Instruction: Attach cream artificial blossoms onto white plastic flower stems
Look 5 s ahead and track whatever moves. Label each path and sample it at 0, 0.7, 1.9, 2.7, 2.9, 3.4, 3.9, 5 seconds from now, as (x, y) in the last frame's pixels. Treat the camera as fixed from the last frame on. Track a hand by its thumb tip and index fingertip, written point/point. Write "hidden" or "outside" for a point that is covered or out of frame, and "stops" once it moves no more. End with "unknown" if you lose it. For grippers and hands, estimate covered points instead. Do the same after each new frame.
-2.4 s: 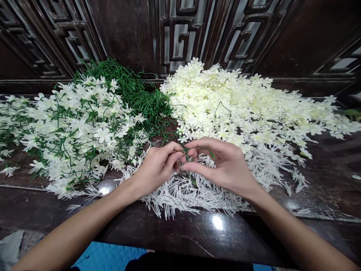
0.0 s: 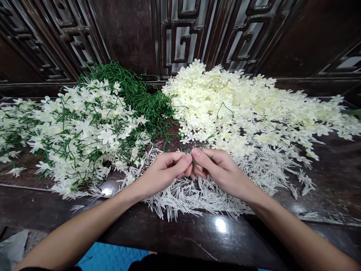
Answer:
green branched plastic stem: (192, 158) (182, 158) (192, 163) (173, 146) (164, 138) (169, 144) (171, 142) (164, 148)
cream artificial blossom: hidden hidden hidden hidden hidden hidden (192, 141) (183, 144)
left hand: (194, 158)/(188, 178) (193, 161)/(175, 173) (185, 167)/(192, 169) (177, 140)/(179, 145) (176, 141)/(175, 140) (171, 138)/(172, 133) (175, 140)/(178, 134) (181, 146)/(183, 144)
right hand: (191, 157)/(202, 177) (216, 135)/(222, 158) (194, 165)/(203, 178) (205, 138)/(198, 128) (205, 136)/(196, 131) (192, 153)/(186, 148) (195, 148)/(187, 145) (198, 187)/(196, 191)

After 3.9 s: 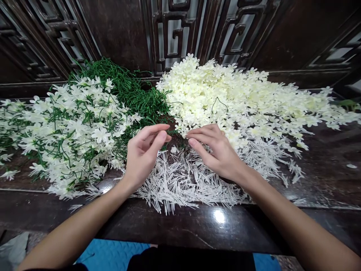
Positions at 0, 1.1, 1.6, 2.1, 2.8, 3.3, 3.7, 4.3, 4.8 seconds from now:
green branched plastic stem: (165, 138) (159, 144) (159, 145) (163, 147) hidden hidden (179, 143) (181, 146) (181, 150)
cream artificial blossom: (187, 136) (177, 140) (178, 141) (183, 146) (185, 151) (185, 150) (191, 144) (191, 146) (186, 149)
white plastic stamen sprig: hidden hidden hidden (192, 153) (188, 151) (190, 152) (193, 146) (193, 146) (189, 150)
left hand: (169, 136)/(172, 130) (175, 142)/(178, 139) (176, 143)/(179, 140) (181, 149)/(183, 146) (186, 154)/(188, 150) (185, 154)/(183, 150) (180, 148)/(181, 142) (180, 148)/(182, 149) (185, 154)/(186, 153)
right hand: (189, 143)/(182, 141) (193, 181)/(191, 185) (196, 183)/(196, 186) (198, 157)/(197, 159) (192, 154)/(185, 154) (186, 160)/(182, 149) (193, 147)/(192, 148) (193, 148)/(192, 149) (191, 151)/(186, 155)

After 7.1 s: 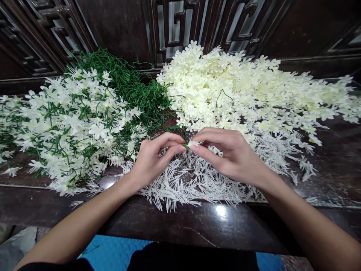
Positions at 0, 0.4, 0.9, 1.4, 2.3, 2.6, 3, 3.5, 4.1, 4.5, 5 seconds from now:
green branched plastic stem: (184, 145) (184, 146) (183, 151) (181, 154) (151, 126) (150, 127) (160, 131) (169, 134) (167, 133) (165, 131) (168, 132)
cream artificial blossom: (191, 145) (190, 145) (188, 150) (186, 153) (151, 112) (148, 108) (161, 117) (172, 126) (168, 119) (163, 119) (168, 121)
white plastic stamen sprig: (196, 143) (195, 144) (192, 151) (189, 154) (151, 108) (148, 104) (161, 114) (173, 122) (168, 116) (164, 115) (168, 118)
cream artificial blossom: hidden hidden hidden hidden (174, 146) (174, 146) (176, 146) (176, 146) (182, 145) (185, 148) (185, 149)
white plastic stamen sprig: hidden hidden hidden hidden hidden (179, 158) (186, 148) (188, 143) (187, 150) stops
left hand: (185, 148)/(185, 146) (182, 149)/(186, 148) (180, 150)/(183, 155) (177, 152)/(183, 159) (162, 127)/(150, 129) (165, 131)/(165, 129) (176, 149)/(178, 144) (176, 148)/(178, 145) (182, 148)/(182, 148) (180, 147)/(181, 149) (180, 151)/(187, 138)
right hand: (192, 150)/(184, 153) (193, 149)/(184, 154) (193, 153)/(184, 159) (190, 156)/(183, 161) (183, 167)/(174, 168) (187, 160)/(179, 159) (190, 150)/(184, 145) (193, 145)/(188, 145) (190, 150)/(186, 144) (188, 158)/(188, 157) (186, 159)/(186, 157)

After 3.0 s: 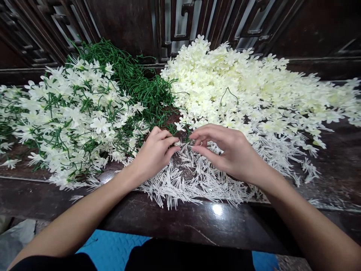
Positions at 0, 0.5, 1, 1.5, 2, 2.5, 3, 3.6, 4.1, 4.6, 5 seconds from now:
green branched plastic stem: (163, 127) (172, 131) (170, 129) (168, 128) (172, 128) (167, 127) (166, 130) (163, 132) (163, 132) (161, 129) (161, 128)
cream artificial blossom: (165, 113) (175, 122) (172, 116) (167, 115) (172, 118) (166, 115) (165, 120) (158, 121) (158, 122) (156, 119) (155, 118)
white plastic stamen sprig: (165, 109) (177, 119) (173, 112) (168, 111) (173, 114) (166, 111) (165, 116) (158, 118) (158, 119) (156, 116) (155, 115)
cream artificial blossom: (178, 144) (179, 143) (186, 143) (190, 146) (189, 146) (185, 145) (184, 145) (183, 139) (190, 141) (189, 141) (189, 144)
left hand: (179, 146)/(180, 141) (178, 145)/(180, 142) (185, 145)/(185, 145) (184, 144)/(185, 146) (183, 148)/(191, 135) (186, 150)/(185, 147) (188, 150)/(189, 141) (188, 146)/(187, 139) (188, 148)/(193, 140) stops
right hand: (194, 148)/(187, 142) (197, 142)/(192, 143) (194, 148)/(190, 141) (192, 156)/(191, 155) (190, 157)/(189, 155) (190, 155)/(192, 157) (190, 154)/(189, 156) (197, 144)/(196, 144) (198, 144)/(197, 143) (198, 143)/(195, 145) (195, 148)/(188, 149)

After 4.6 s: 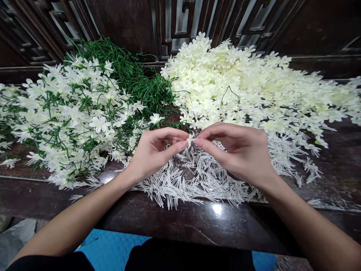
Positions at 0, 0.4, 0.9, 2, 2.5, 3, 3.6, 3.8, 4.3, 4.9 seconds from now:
green branched plastic stem: (161, 128) (161, 127) (162, 127) (169, 137) (176, 139) (174, 138) (178, 140) (179, 141) stops
cream artificial blossom: (156, 118) (155, 117) (158, 117) (157, 119) (167, 126) (170, 128) (176, 133) stops
white plastic stamen sprig: (156, 115) (155, 114) (158, 114) (158, 114) (170, 120) (175, 123) (182, 130) stops
cream artificial blossom: (190, 140) (190, 144) (190, 142) (198, 138) (195, 143) (197, 140) (195, 145) stops
white plastic stamen sprig: (193, 139) (192, 139) (192, 146) (202, 135) (199, 140) (201, 137) (198, 143) stops
left hand: (189, 146)/(191, 140) (189, 146)/(193, 142) (189, 145)/(192, 143) (187, 147)/(183, 141) (189, 150)/(187, 146) (186, 144)/(186, 143) (184, 146)/(188, 144) (185, 147)/(187, 149) (184, 148)/(190, 149) (184, 147)/(190, 150)
right hand: (198, 143)/(196, 145) (195, 147)/(189, 149) (197, 144)/(193, 146) (198, 141)/(199, 145) (194, 147)/(194, 149) (197, 146)/(197, 149) (196, 149)/(196, 152) (196, 151)/(196, 153) (195, 151)/(196, 155) (196, 150)/(193, 154)

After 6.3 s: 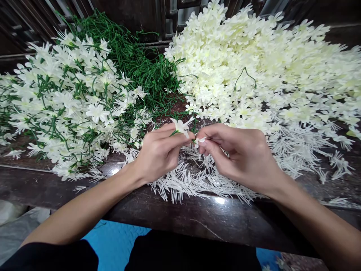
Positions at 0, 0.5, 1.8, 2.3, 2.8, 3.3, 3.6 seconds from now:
cream artificial blossom: (181, 126) (176, 121) (178, 127) (180, 132) (181, 133) (178, 129) (182, 130)
white plastic stamen sprig: (189, 121) (182, 115) (186, 121) (189, 127) (190, 129) (186, 123) (190, 124)
cream artificial blossom: (199, 142) (200, 134) (204, 140) (204, 145) (203, 144) (204, 140) (200, 144)
white plastic stamen sprig: (203, 139) (204, 131) hidden hidden hidden (208, 139) hidden
left hand: (180, 138)/(196, 141) (188, 137)/(196, 136) (194, 142)/(199, 142) (195, 145)/(200, 145) (190, 144)/(197, 144) stops

